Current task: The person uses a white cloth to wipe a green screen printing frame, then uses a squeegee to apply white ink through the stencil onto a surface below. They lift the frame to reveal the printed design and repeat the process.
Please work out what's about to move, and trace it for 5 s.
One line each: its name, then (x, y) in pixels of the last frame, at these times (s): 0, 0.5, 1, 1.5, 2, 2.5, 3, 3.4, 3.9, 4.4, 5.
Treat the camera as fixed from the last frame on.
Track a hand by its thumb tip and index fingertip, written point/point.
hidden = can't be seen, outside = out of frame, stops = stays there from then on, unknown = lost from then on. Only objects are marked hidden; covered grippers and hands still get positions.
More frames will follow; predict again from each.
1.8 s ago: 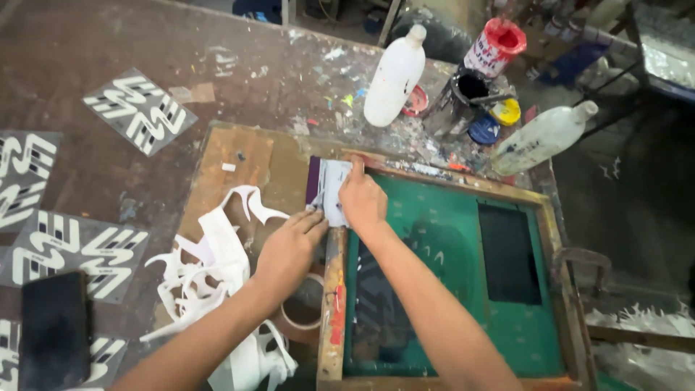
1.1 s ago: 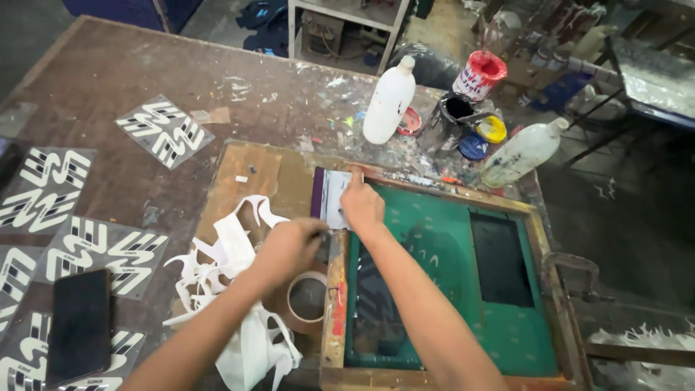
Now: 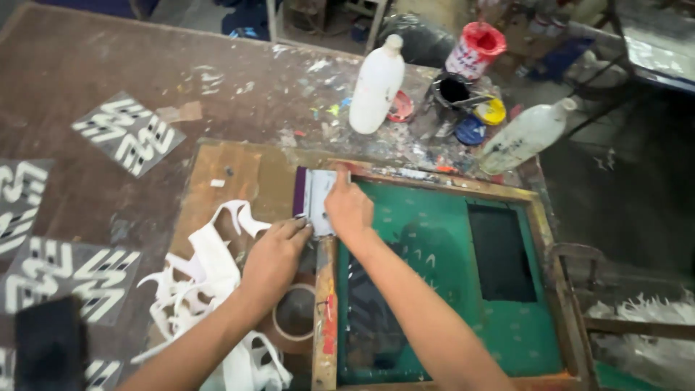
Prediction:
metal squeegee with purple blade: (316, 200) (315, 200) (313, 201) (315, 200) (315, 198) (317, 198) (317, 197) (319, 197) (322, 198) (325, 198) (333, 187)
small ink-stained rag: (304, 222) (304, 223) (304, 228) (304, 224) (303, 218) (302, 219) (301, 209) (300, 193) (302, 176) (304, 175) (292, 216)
left hand: (298, 234)/(309, 218) (296, 241)/(309, 221) (291, 243)/(308, 221) (296, 243)/(310, 223) (299, 237)/(309, 217) (296, 241)/(308, 221) (297, 235)/(308, 215) (301, 221)/(308, 204) (306, 206)/(310, 194) (309, 201)/(311, 194) (288, 229)/(278, 205)
right hand: (336, 183)/(342, 164) (336, 182)/(341, 165) (334, 184)/(341, 165) (335, 182)/(342, 164) (335, 180)/(341, 163) (336, 180)/(342, 164) (336, 179)/(343, 164) (337, 179)/(343, 163) (337, 180)/(344, 164) (338, 181)/(345, 164) (342, 184)/(334, 175)

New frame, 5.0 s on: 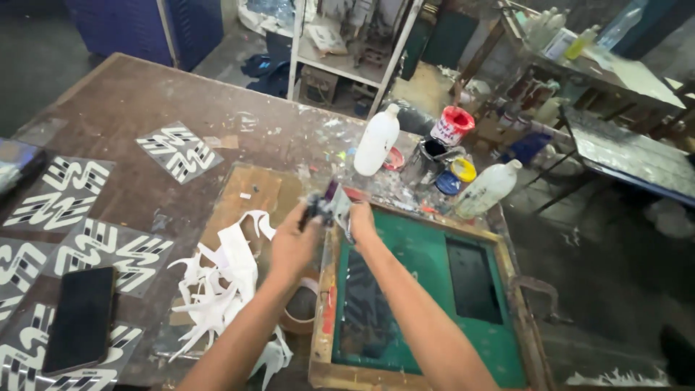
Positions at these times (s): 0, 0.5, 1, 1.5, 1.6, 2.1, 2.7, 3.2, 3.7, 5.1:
metal squeegee with purple blade: (339, 209) (356, 199) (372, 201) (363, 223) (365, 226) (340, 194) (329, 224) stops
small ink-stained rag: (316, 210) (350, 235) (381, 243) (328, 184) (336, 203) (310, 210) (307, 217) (313, 232) (310, 244) (310, 209)
left hand: (312, 218)/(306, 201) (349, 239)/(347, 224) (368, 243)/(371, 230) (322, 188)/(325, 172) (325, 208)/(336, 188) (307, 211)/(306, 207) (300, 213)/(303, 209) (306, 231)/(313, 223) (305, 243)/(314, 234) (306, 218)/(313, 214)
right hand: (347, 206)/(340, 199) (368, 198)/(360, 187) (379, 196)/(373, 185) (363, 211)/(350, 215) (360, 216)/(347, 230) (372, 170)/(357, 166) (340, 205)/(357, 188) (339, 212)/(346, 195) stops

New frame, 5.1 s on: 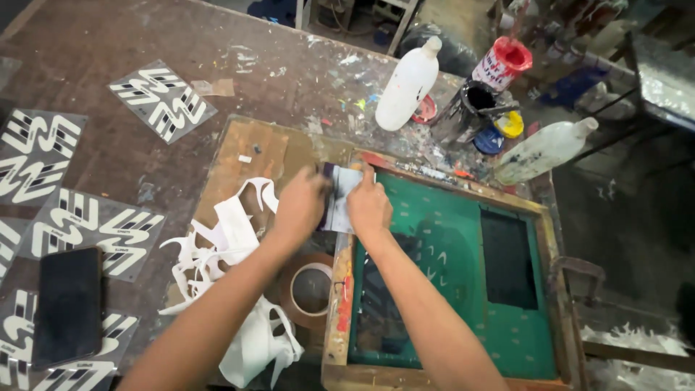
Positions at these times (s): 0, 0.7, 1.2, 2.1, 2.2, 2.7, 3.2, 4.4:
metal squeegee with purple blade: (340, 199) (340, 192) (338, 196) (339, 196) (337, 193) (340, 191) (339, 196) (355, 182)
small ink-stained rag: (324, 182) (320, 196) (325, 170) (330, 171) (333, 155) (323, 204) (334, 168) (306, 175)
left hand: (319, 194)/(327, 188) (322, 197)/(323, 192) (324, 175)/(323, 169) (328, 176)/(326, 171) (329, 154)/(326, 149) (325, 207)/(322, 198) (333, 174)/(331, 166) (308, 182)/(306, 169)
right hand: (360, 183)/(366, 163) (361, 182)/(377, 161) (360, 183)/(374, 163) (361, 183)/(373, 165) (360, 181)/(372, 164) (360, 182)/(373, 163) (362, 184)/(376, 165) (368, 181)/(367, 186)

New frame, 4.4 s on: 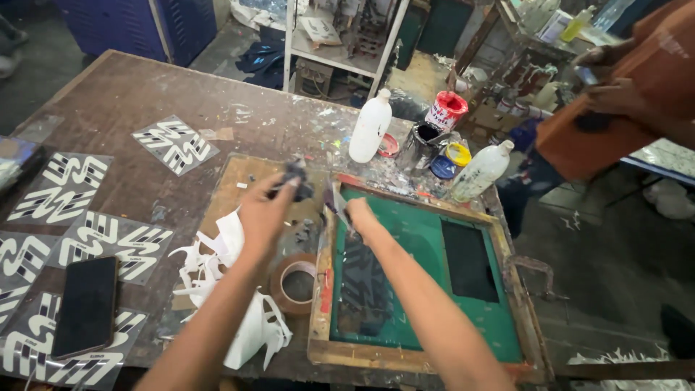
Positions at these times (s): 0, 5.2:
small ink-stained rag: (293, 180) outside
left hand: (295, 185)/(293, 176) outside

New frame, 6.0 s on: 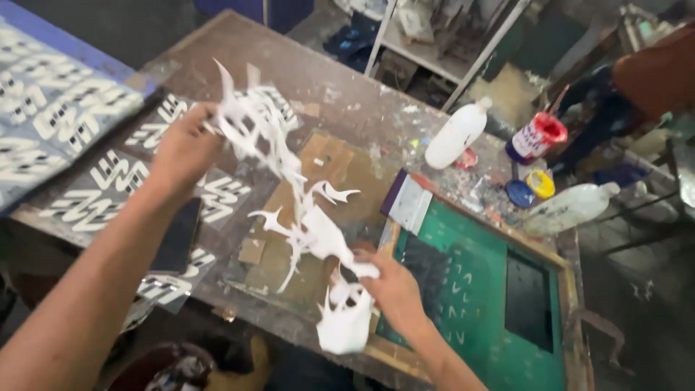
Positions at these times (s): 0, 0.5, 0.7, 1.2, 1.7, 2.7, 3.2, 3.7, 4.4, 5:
metal squeegee with purple blade: (407, 201) (407, 201) (407, 201) (407, 201) (407, 201) (395, 206) (396, 212) (397, 212) (394, 213) (416, 214)
tangle of white cloth scraps: (304, 206) (336, 213) (327, 250) (308, 258) (292, 253) stops
wad of white cloth: hidden hidden hidden (340, 225) (341, 213) (388, 212) (388, 202) (387, 198) (383, 219) (431, 244)
left hand: (229, 135)/(238, 121) (339, 145)/(351, 133) (328, 206)/(334, 182) (329, 223)/(338, 209) (339, 223)/(351, 215) (380, 235)/(391, 216) (379, 217)/(392, 204) (379, 219)/(392, 207) (373, 239)/(386, 226) (419, 258)/(422, 223)
right hand: (360, 279)/(357, 259) (352, 202)/(340, 179) (362, 200)/(343, 190) (349, 234)/(367, 203) (360, 262)/(361, 234) (411, 204)/(419, 187) (412, 205)/(421, 189) (413, 205)/(422, 189) (412, 207)/(422, 194) (422, 233)/(430, 218)

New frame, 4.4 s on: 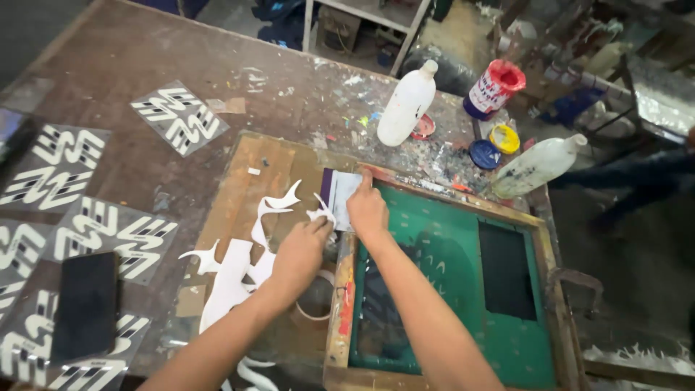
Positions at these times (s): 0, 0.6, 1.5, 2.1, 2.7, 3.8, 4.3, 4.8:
metal squeegee with purple blade: (341, 199) (359, 212) (411, 234) (395, 288) (397, 284) (382, 339) (259, 241) (236, 224)
wad of white cloth: (323, 215) (363, 255) (436, 364) (384, 249) (361, 211) (351, 241) (189, 252) (195, 269)
left hand: (315, 240)/(328, 222) (353, 272)/(346, 234) (385, 335)/(414, 318) (379, 277)/(387, 255) (348, 225)/(347, 205) (348, 261)/(356, 242) (202, 247)/(222, 234) (189, 286)/(195, 254)
right hand: (360, 189)/(368, 171) (368, 223)/(375, 203) (414, 199)/(411, 185) (392, 228)/(393, 201) (394, 233)/(371, 248) (372, 255)/(370, 300) (295, 216)/(298, 194) (281, 196)/(301, 170)

